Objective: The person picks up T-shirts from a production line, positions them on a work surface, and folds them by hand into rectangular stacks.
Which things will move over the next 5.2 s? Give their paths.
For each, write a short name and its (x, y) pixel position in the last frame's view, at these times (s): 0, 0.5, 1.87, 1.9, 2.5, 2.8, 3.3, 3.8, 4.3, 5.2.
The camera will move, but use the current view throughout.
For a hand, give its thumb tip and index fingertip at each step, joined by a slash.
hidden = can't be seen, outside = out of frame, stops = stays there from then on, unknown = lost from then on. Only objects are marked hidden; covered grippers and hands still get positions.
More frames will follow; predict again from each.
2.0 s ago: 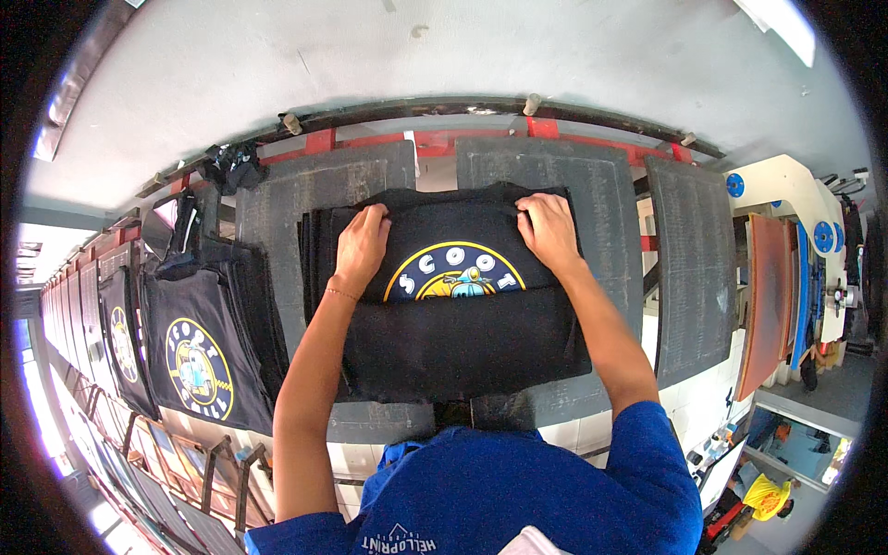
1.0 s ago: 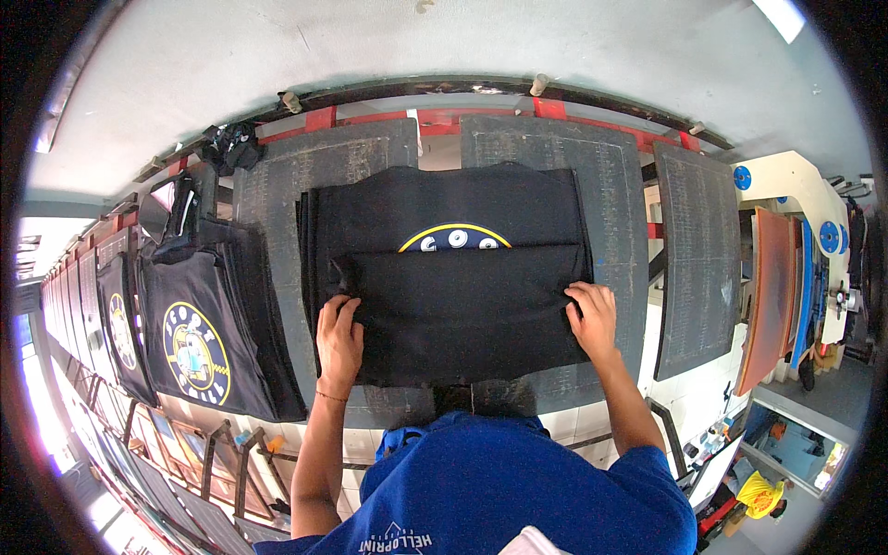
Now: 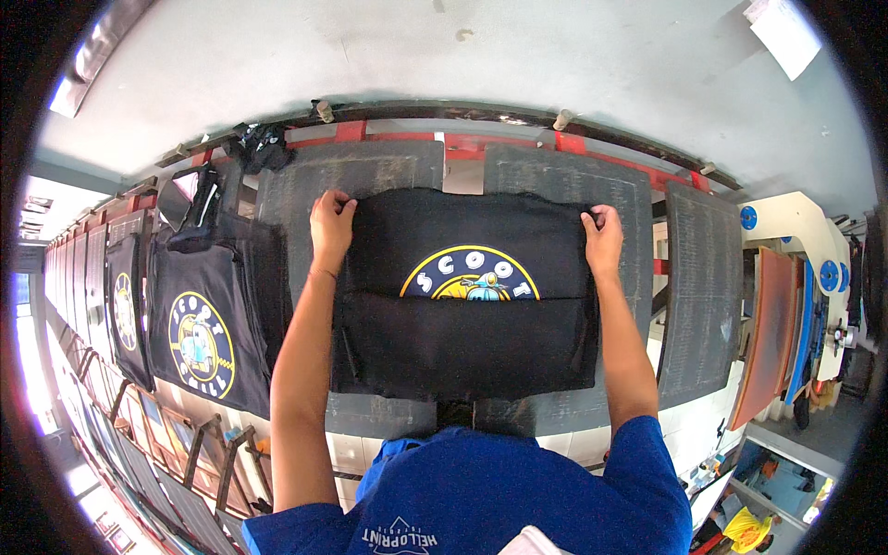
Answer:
folded black printed T-shirt: (468, 294) (469, 291) (402, 300) stops
roll of tape: hidden hidden (91, 313) (91, 313) (91, 313) (91, 313) (91, 313) (96, 312) (93, 322) (135, 357)
left hand: (352, 203)/(343, 197) (402, 219)/(380, 190) (340, 493)/(340, 490) (342, 495)/(342, 493) (313, 494)/(316, 488) (247, 471)/(251, 467) (138, 390)/(141, 388) (102, 315)/(100, 312) (93, 324)/(95, 323) (138, 367)/(139, 367)
right hand: (586, 214)/(594, 210) (584, 215)/(603, 196) (316, 463)/(314, 452) (316, 467)/(314, 455) (271, 467)/(270, 455) (234, 443)/(236, 433) (151, 367)/(153, 361) (148, 371)/(153, 365) (154, 278)/(160, 268) (191, 224)/(191, 185)

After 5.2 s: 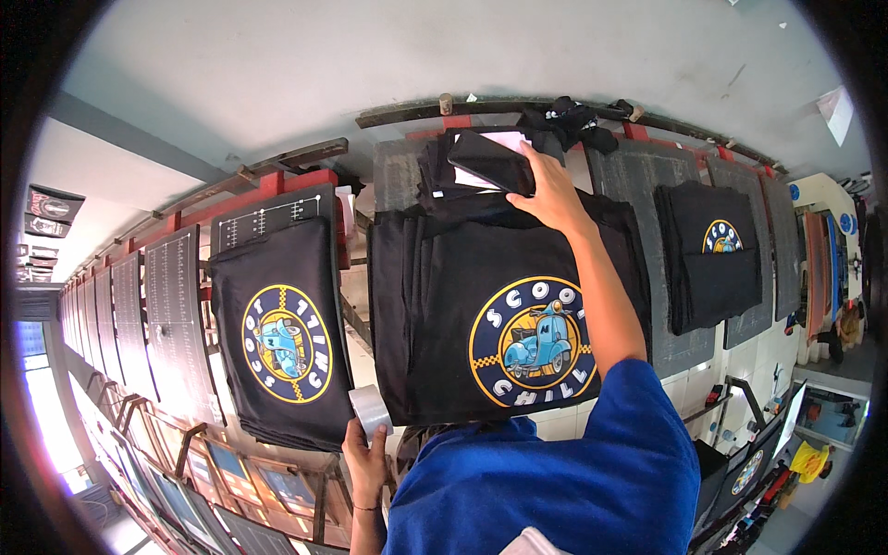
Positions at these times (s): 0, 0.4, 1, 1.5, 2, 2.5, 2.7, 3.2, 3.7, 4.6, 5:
roll of tape: (369, 411) (376, 388) (388, 377) (385, 379) (385, 378) (386, 379) (386, 378) (389, 375) (382, 376) (433, 467) (479, 469)
left hand: (381, 425)/(374, 423) (397, 406)/(383, 399) (409, 395)/(398, 385) (408, 398)/(395, 387) (408, 397)/(395, 388) (408, 397)/(395, 386) (408, 396)/(396, 385) (411, 393)/(399, 385) (403, 398)/(391, 388) (452, 477)/(447, 455) (491, 478)/(490, 458)
right hand: (514, 194)/(527, 144) (496, 178)/(515, 162) (508, 177)/(511, 169) (507, 186)/(510, 169) (505, 174)/(513, 174) (512, 174)/(512, 175) (514, 184)/(513, 172) (516, 186)/(513, 173) (474, 334)/(472, 304) (455, 475)/(461, 457) (488, 484)/(502, 467)

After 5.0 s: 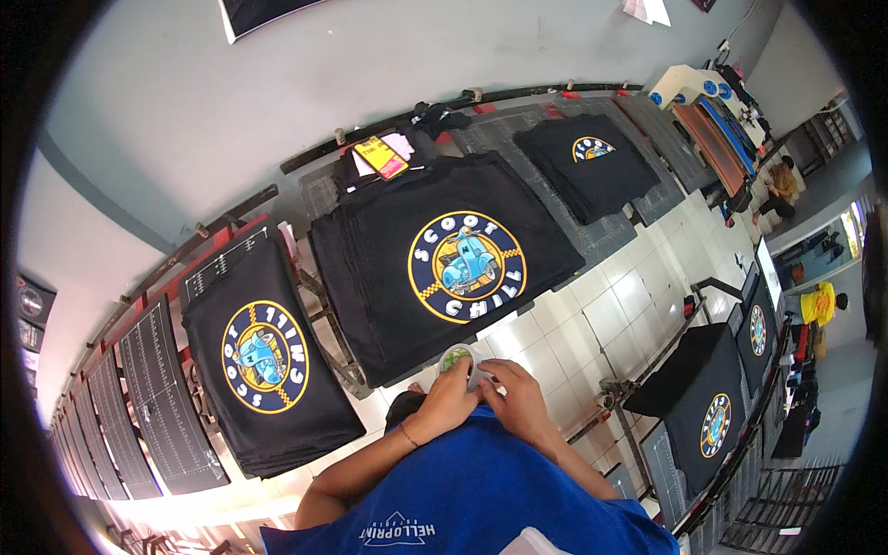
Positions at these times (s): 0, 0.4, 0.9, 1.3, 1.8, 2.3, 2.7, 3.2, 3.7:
roll of tape: (461, 366) (576, 365) (611, 250) (602, 231) (596, 231) (590, 232) hidden hidden hidden
left hand: (483, 386)/(472, 368) (579, 372)/(568, 363) (385, 312)/(358, 302) (404, 270)/(381, 257) (370, 240)/(346, 234) (361, 232)/(347, 230) (367, 234)/(355, 230) (371, 236)/(354, 240) (348, 249)/(340, 248)
right hand: (481, 387)/(484, 364) (572, 371)/(563, 343) (599, 262)/(613, 256) (586, 244)/(601, 225) (485, 191)/(483, 170) (496, 185)/(494, 174) stops

